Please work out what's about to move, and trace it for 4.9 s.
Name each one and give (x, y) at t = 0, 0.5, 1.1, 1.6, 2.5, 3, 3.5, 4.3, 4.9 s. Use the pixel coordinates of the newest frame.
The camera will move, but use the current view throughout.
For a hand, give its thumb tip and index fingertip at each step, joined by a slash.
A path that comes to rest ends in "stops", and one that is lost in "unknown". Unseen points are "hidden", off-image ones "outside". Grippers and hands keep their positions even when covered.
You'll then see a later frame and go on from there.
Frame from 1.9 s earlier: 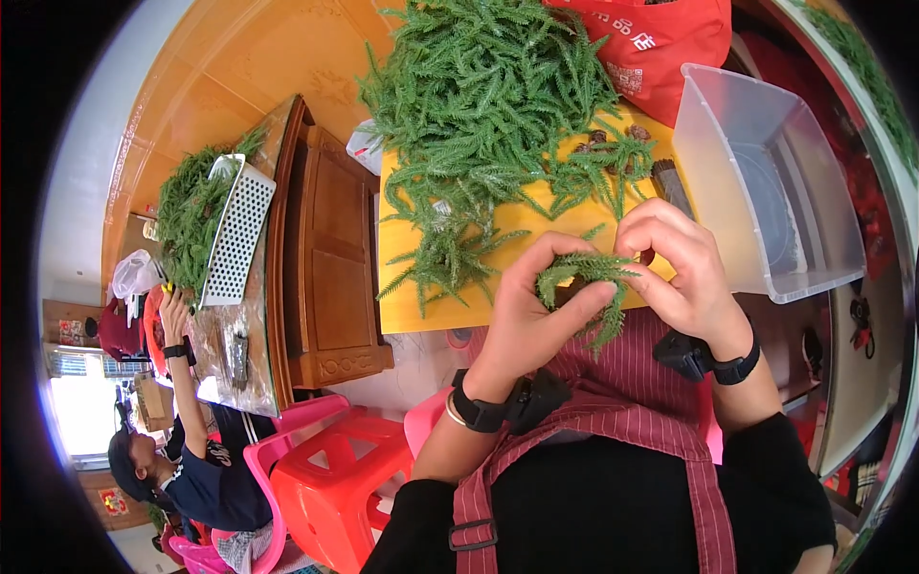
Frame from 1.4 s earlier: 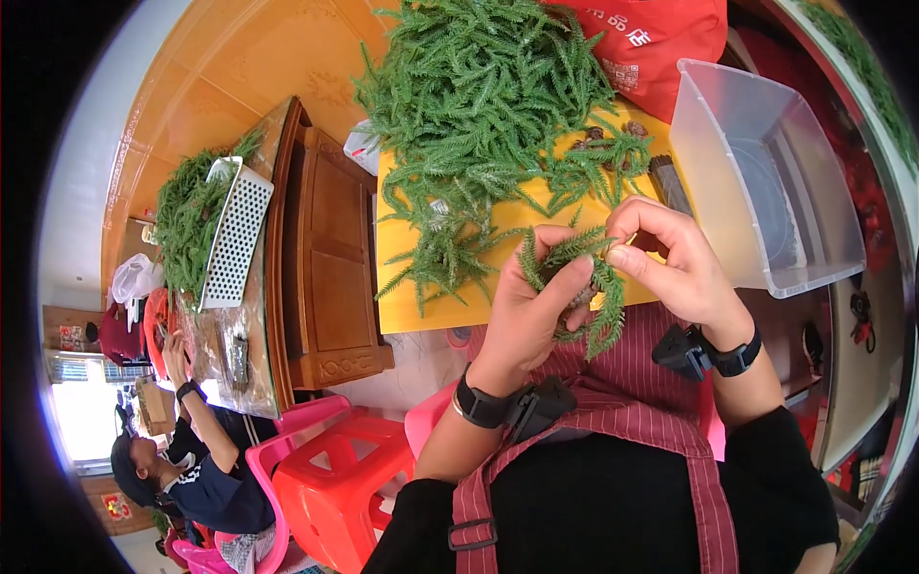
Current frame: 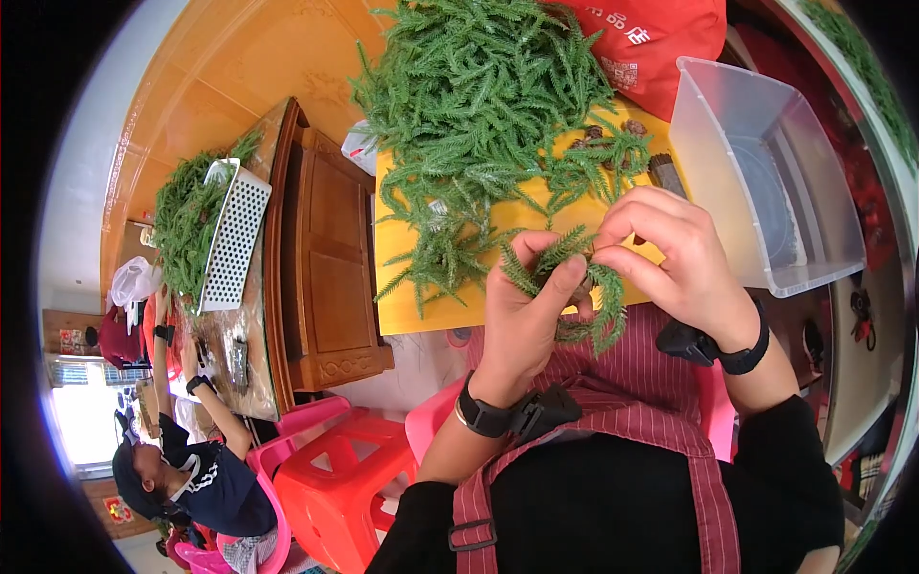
left hand: (576, 261)/(563, 243) (571, 256)/(561, 245) (583, 267)/(570, 250) (578, 272)/(567, 255) (585, 277)/(585, 269) (592, 291)/(581, 273) (587, 284)/(584, 268) (591, 281)/(587, 268) (595, 284)/(586, 262)
right hand: (609, 258)/(613, 242) (610, 258)/(603, 251) (611, 258)/(624, 246) (619, 263)/(623, 238) (617, 265)/(623, 258) (630, 303)/(641, 280) (629, 282)/(635, 261) (626, 277)/(636, 260) (633, 278)/(646, 266)

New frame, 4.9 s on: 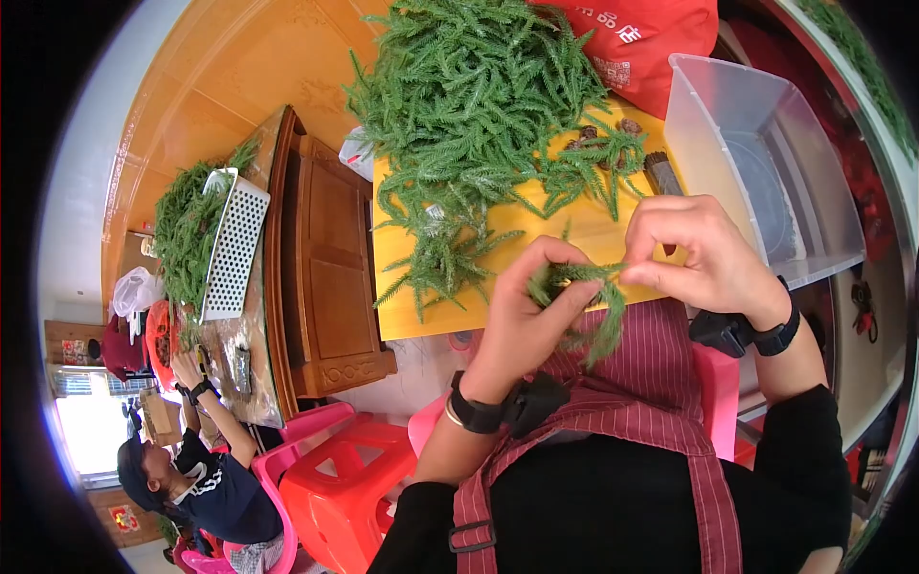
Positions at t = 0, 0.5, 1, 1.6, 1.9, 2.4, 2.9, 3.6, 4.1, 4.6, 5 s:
green pine sprig with pine cone attached: (586, 296) (585, 304) (593, 304) (600, 287) (610, 303) (610, 302) (615, 299) (550, 315) (524, 288) (557, 258) (521, 267)
left hand: (593, 284)/(584, 263) (592, 281)/(578, 265) (594, 280)/(582, 262) (579, 272)/(581, 263) (594, 279)/(583, 262) (593, 277)/(579, 259) (592, 274)/(576, 256) (587, 289)/(584, 275) (565, 306)/(530, 248) (507, 289)/(484, 249) (440, 282)/(419, 260)
right hand: (631, 278)/(644, 265) (635, 291)/(623, 274) (630, 283)/(624, 276) (624, 250)/(621, 248) (640, 273)/(623, 268) (628, 272)/(624, 265) (635, 267)/(626, 252) (623, 275)/(627, 269) (567, 294)/(561, 254) (576, 271)/(574, 234) (549, 276)/(543, 238)

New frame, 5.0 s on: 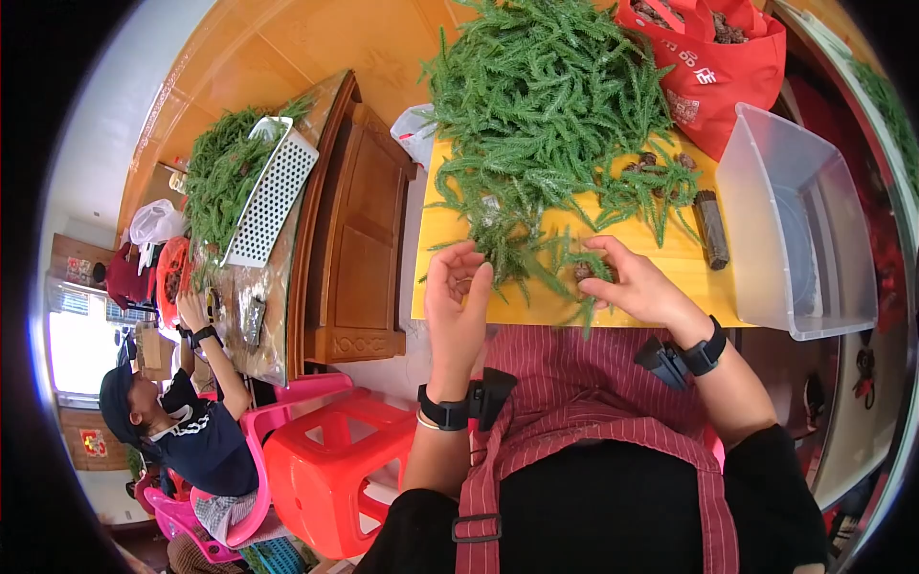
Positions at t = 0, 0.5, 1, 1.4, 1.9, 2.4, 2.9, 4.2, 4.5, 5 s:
frosted green pine sprig: hidden (526, 237) (517, 183) (663, 197) (673, 244) (655, 261) (661, 284) (663, 292) (661, 281) (647, 271)
left hand: (489, 271)/(471, 246) (571, 331)/(575, 313) (618, 346)/(625, 324) (629, 326)/(630, 280) (622, 280)/(624, 239) (635, 296)/(627, 265) (642, 311)/(640, 287) (612, 311)/(604, 288) (570, 285)/(561, 247) (570, 295)/(573, 277)
right hand: (589, 285)/(588, 249) (546, 268)/(539, 243) (551, 245)/(534, 221) (724, 180)/(685, 180) (735, 195)/(722, 251) (712, 211)/(683, 251) (690, 216)/(678, 266) (676, 287)/(671, 249) (677, 268)/(673, 233) (669, 258)/(663, 222)

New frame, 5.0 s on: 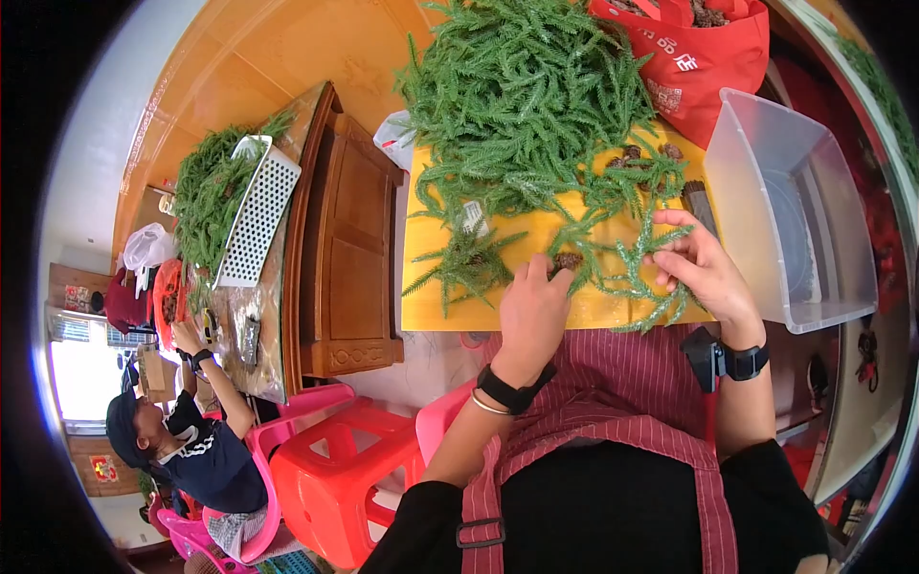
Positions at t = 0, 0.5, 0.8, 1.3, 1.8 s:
green pine sprig with pine cone attached: (569, 260) (473, 210) (481, 206) (474, 209) (474, 209)
frosted green pine sprig: (639, 270) (649, 274) (651, 274) (595, 271) (575, 259)
left hand: (563, 296)/(565, 278) (473, 251)/(471, 232) (491, 257)/(486, 222) (580, 286)/(567, 246) (553, 273)/(541, 237)
right hand: (661, 256)/(653, 218) (668, 257)/(662, 220) (667, 259)/(661, 219) (615, 270)/(610, 231) (671, 169)/(668, 154)

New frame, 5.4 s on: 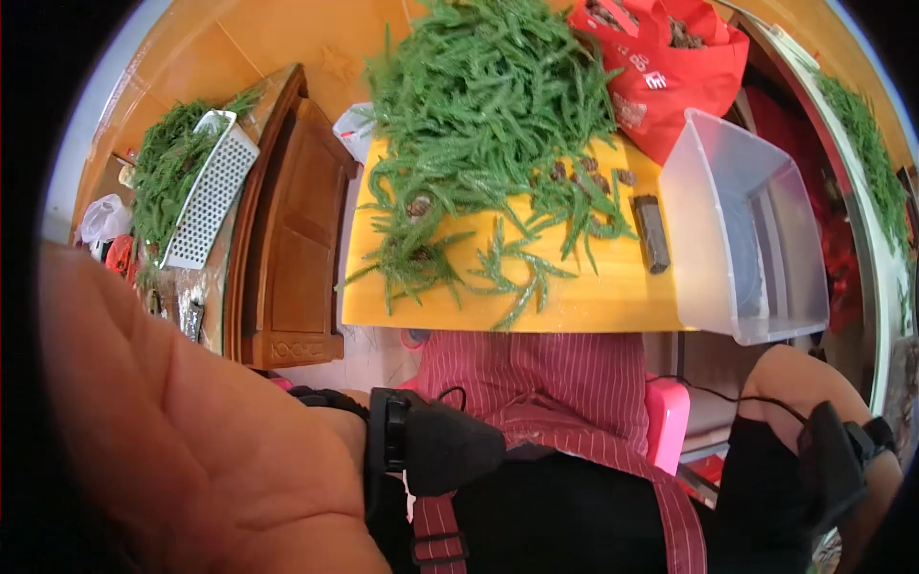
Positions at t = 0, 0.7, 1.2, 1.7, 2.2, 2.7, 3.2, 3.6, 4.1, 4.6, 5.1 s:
bundle of brown wires: (650, 234) (650, 226) (632, 249) (659, 255) (659, 260) (649, 267) (654, 271) (654, 271) (662, 274) (660, 275) (655, 277)
small brown pine cone: hidden hidden (553, 240) (582, 226) (564, 232) (562, 227) (554, 234) (544, 236) (552, 233) (558, 233) (563, 236)
left hand: (249, 283)/(211, 144) (503, 209)/(507, 179) (586, 235)/(591, 221) (614, 226)/(617, 215) (600, 235)/(602, 227) (589, 233)/(589, 223) (592, 242)/(593, 236) (582, 236)/(594, 226) (588, 232)/(595, 222) (590, 229)/(587, 229) (589, 235)/(585, 232)

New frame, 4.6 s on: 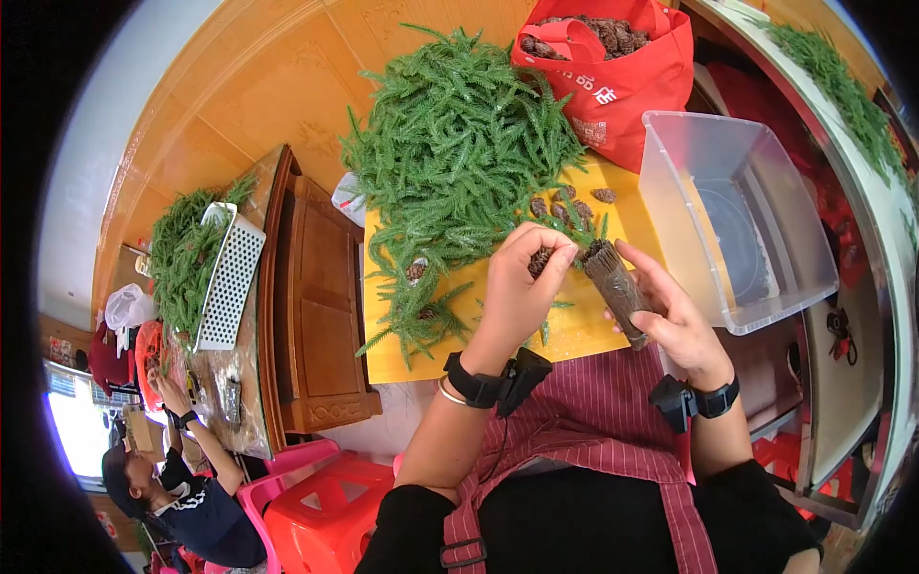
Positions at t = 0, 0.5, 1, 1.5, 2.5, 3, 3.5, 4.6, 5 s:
bundle of brown wires: (617, 290) (614, 292) (615, 294) (614, 295) (616, 245) stops
small brown pine cone: (541, 261) (546, 264) (515, 261) (523, 263) (522, 283) (522, 294) (545, 297) (550, 300) (555, 301)
single thin brown wire: hidden (582, 256) (565, 239) (566, 247) (544, 257) (558, 303) (605, 267) (579, 299) (580, 299)
left hand: (570, 251)/(568, 252) (570, 257)/(565, 255) (548, 240)/(555, 233) (555, 245)/(558, 247) (509, 259)/(514, 265) (512, 266)/(527, 267) (551, 307)/(544, 259) (561, 321)/(547, 272) (567, 325)/(550, 278)
right hand: (638, 323)/(621, 249) (635, 325)/(619, 252) (634, 327)/(617, 255) (633, 324)/(617, 256) (623, 260)/(605, 246) (590, 314)/(585, 300) (655, 263)/(645, 254) (621, 281)/(611, 272) (611, 287)/(604, 279)

